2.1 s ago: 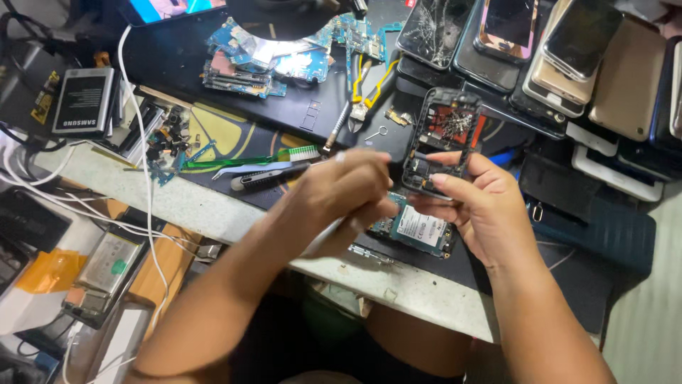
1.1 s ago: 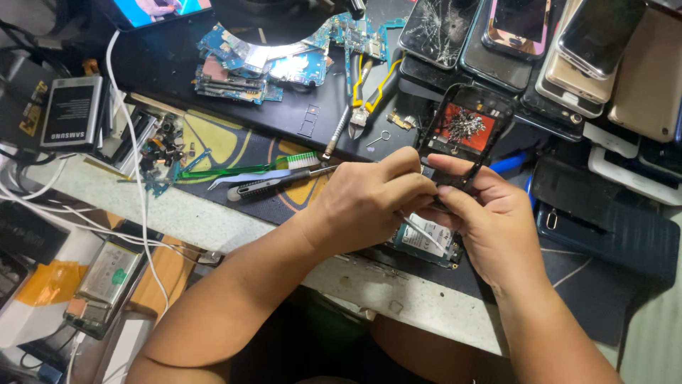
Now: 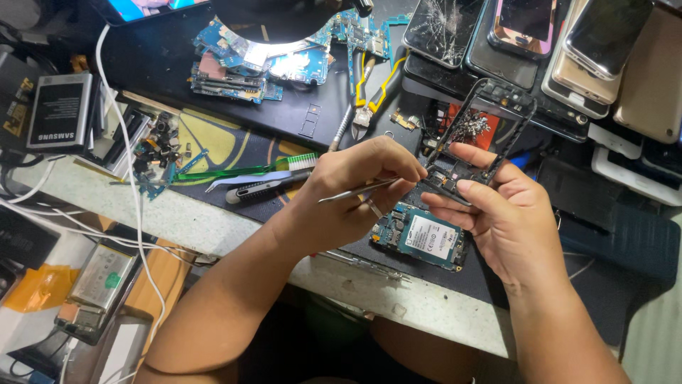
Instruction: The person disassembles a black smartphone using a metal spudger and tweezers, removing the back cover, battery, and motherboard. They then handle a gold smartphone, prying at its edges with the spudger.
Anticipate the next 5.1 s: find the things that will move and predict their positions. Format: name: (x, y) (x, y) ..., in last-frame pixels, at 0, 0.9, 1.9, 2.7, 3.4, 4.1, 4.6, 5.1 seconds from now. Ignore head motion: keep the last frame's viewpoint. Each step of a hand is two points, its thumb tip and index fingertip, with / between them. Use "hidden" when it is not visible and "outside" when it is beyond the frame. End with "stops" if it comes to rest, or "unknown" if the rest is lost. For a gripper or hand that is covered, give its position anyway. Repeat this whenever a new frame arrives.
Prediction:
black plastic phone frame: (476, 142) (486, 141) (497, 138) (472, 157) (538, 168) (543, 144) (556, 206) (639, 201)
metal spudger: (368, 188) (366, 147) (438, 212) (367, 224) (285, 238) (480, 227) (433, 210) (395, 197)
left hand: (407, 184)/(411, 173) (404, 159)/(395, 148) (426, 192)/(453, 179) (370, 229)/(362, 226) (266, 179)/(287, 164) (521, 191)/(549, 162) (535, 196)/(566, 171) (425, 159)/(444, 147)
right hand: (464, 182)/(456, 148) (469, 182)/(458, 151) (476, 183)/(468, 152) (441, 205)/(443, 169) (531, 216)/(510, 181) (600, 168)/(555, 184) (581, 222)/(559, 158) (625, 212)/(642, 221)

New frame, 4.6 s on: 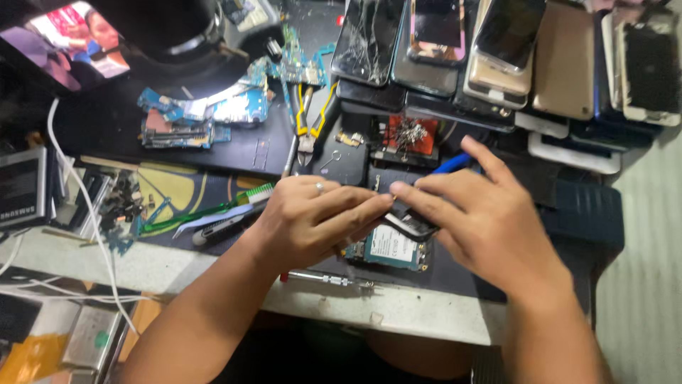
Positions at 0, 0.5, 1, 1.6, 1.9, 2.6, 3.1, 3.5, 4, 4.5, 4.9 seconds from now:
black plastic phone frame: (411, 219) (547, 186) (516, 182) (532, 183) (524, 189) (508, 190) stops
metal spudger: (303, 243) (282, 234) (275, 234) (293, 224) (298, 224) (204, 219) (270, 314) (286, 317) (285, 315) (288, 314) (300, 322)
opened phone body with green motherboard: (388, 245) (388, 245) (388, 245) (388, 245) (388, 245) (388, 245) (373, 252) (375, 257) (368, 261) (366, 263) (367, 266)
left hand: (381, 217)/(389, 197) (305, 197)/(310, 187) (298, 196)/(297, 188) (315, 189)/(318, 180) (316, 190)/(322, 178) (217, 230)/(264, 218) (284, 303)/(288, 296) (297, 306)/(297, 290) (295, 311)/(292, 293) (298, 306)/(294, 286) (310, 319)/(311, 301)
right hand: (436, 228)/(394, 183) (514, 201)/(530, 206) (469, 210)/(493, 176) (492, 209)/(504, 161) (493, 211)/(488, 163) (346, 281)/(334, 231) (329, 286)/(326, 230) (326, 294)/(316, 231) (314, 292)/(316, 230) (313, 296)/(327, 233) (325, 301)/(336, 239)

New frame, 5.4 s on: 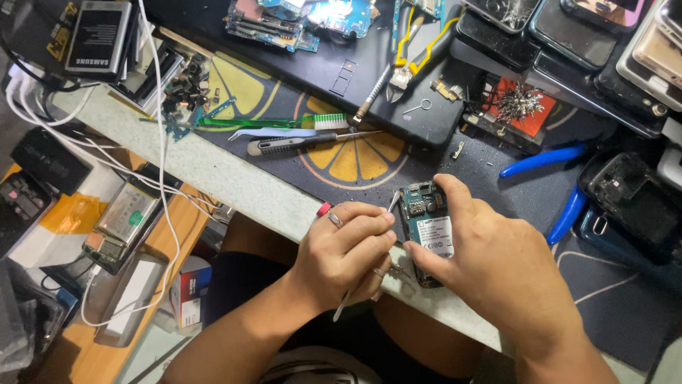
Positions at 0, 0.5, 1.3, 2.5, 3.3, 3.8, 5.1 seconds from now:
metal spudger: (367, 256) (352, 261) (352, 269) (361, 253) (344, 172) (355, 159) (360, 190)
opened phone body with green motherboard: (430, 234) (426, 235) (427, 236) (441, 228) (447, 194) stops
silver screwdriver with red cap: (364, 241) (364, 241) (364, 241) (364, 241) (347, 164) (350, 164) (340, 162)
left hand: (384, 252)/(388, 235) (369, 258)/(373, 239) (371, 267)/(370, 246) (376, 262)/(377, 250) (353, 169)/(361, 154) (363, 154)/(373, 136) (415, 189)/(411, 174)
right hand: (411, 247)/(445, 170) (394, 249)/(400, 179) (390, 257)/(400, 185) (431, 262)/(490, 223) (531, 159)/(552, 175) (602, 122)/(608, 148) (463, 228)/(489, 178)

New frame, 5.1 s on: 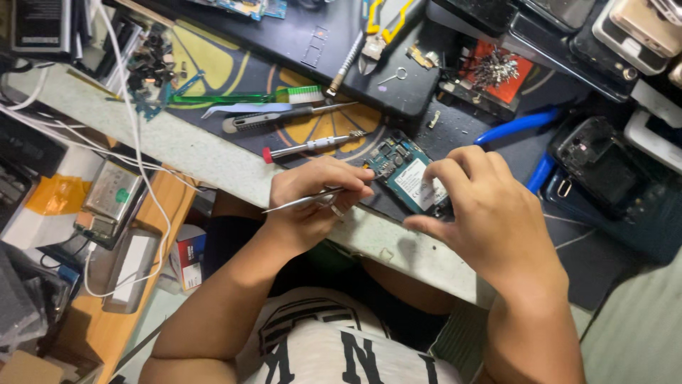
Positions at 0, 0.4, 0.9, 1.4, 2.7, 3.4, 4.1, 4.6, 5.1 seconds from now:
metal spudger: (314, 198) (308, 209) (310, 202) (318, 198) (336, 171) (354, 185) (369, 244) (373, 245) (367, 245)
opened phone body with green motherboard: (412, 178) (403, 181) (403, 179) (406, 177) (405, 175) (416, 172) (415, 174) (427, 174) (426, 175)
left hand: (366, 194)/(360, 183) (346, 206)/(343, 203) (355, 204)/(342, 202) (358, 197)/(345, 194) (377, 189)/(364, 176) (394, 202)/(384, 185) (387, 225)/(370, 228) (405, 217)/(389, 220) (407, 217)/(400, 213)
right hand: (411, 224)/(434, 180) (398, 217)/(411, 156) (399, 211)/(413, 154) (402, 208)/(416, 151) (401, 216)/(418, 146) (420, 208)/(433, 139) (420, 208)/(431, 142) (433, 209)/(444, 149) (431, 217)/(443, 149)

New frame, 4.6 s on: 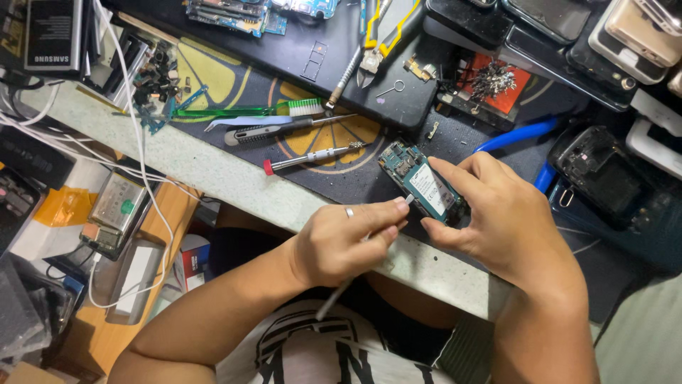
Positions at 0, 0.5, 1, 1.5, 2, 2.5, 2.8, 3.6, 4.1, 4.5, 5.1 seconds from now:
metal spudger: (364, 258) (358, 258) (347, 240) (319, 146) (378, 145) hidden hidden (322, 211) (335, 224) (319, 198) (320, 218)
opened phone body with green motherboard: (423, 186) (422, 189) (419, 185) (413, 178) (418, 170) (426, 182) (418, 175) (410, 181) (416, 179) (413, 180) (411, 183)
left hand: (397, 230)/(380, 233) (398, 230)/(391, 226) (384, 218)/(379, 218) (360, 183)/(334, 144) (394, 166)/(384, 143) (415, 177)/(418, 155) (419, 209)/(426, 190) (364, 207)/(347, 190) (374, 206)/(359, 199) (343, 189)/(344, 192) (365, 216)/(360, 206)
right hand: (426, 222)/(436, 161) (424, 229)/(434, 162) (420, 220)/(433, 161) (413, 215)/(426, 154) (416, 209)/(429, 146) (422, 215)/(436, 152) (424, 222)/(432, 155) (416, 216)/(424, 158) (425, 214)/(430, 158) (423, 217)/(426, 157) (407, 222)/(425, 156)

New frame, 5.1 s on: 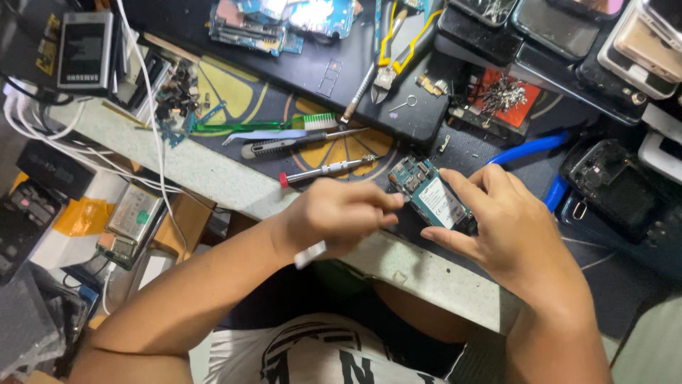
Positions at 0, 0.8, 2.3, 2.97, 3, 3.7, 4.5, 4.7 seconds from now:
metal spudger: (346, 231) (360, 242) (344, 279) (360, 296) (364, 293) (438, 178) (413, 162) (416, 171)
opened phone body with green motherboard: (433, 197) (438, 196) (444, 283) (424, 203) (424, 200) (473, 156) (445, 132) (446, 133)
left hand: (390, 230)/(385, 220) (392, 241)/(374, 232) (410, 285)/(392, 280) (383, 266)/(396, 261) (387, 263)/(399, 256) (463, 166)/(484, 143) (442, 151)/(426, 147) (444, 160)/(438, 153)
right hand: (429, 235)/(446, 172) (433, 233)/(447, 170) (431, 277)/(467, 225) (439, 232)/(468, 193) (439, 230)/(468, 189) (455, 182)/(507, 137) (445, 158)/(484, 123) (446, 161)/(485, 120)

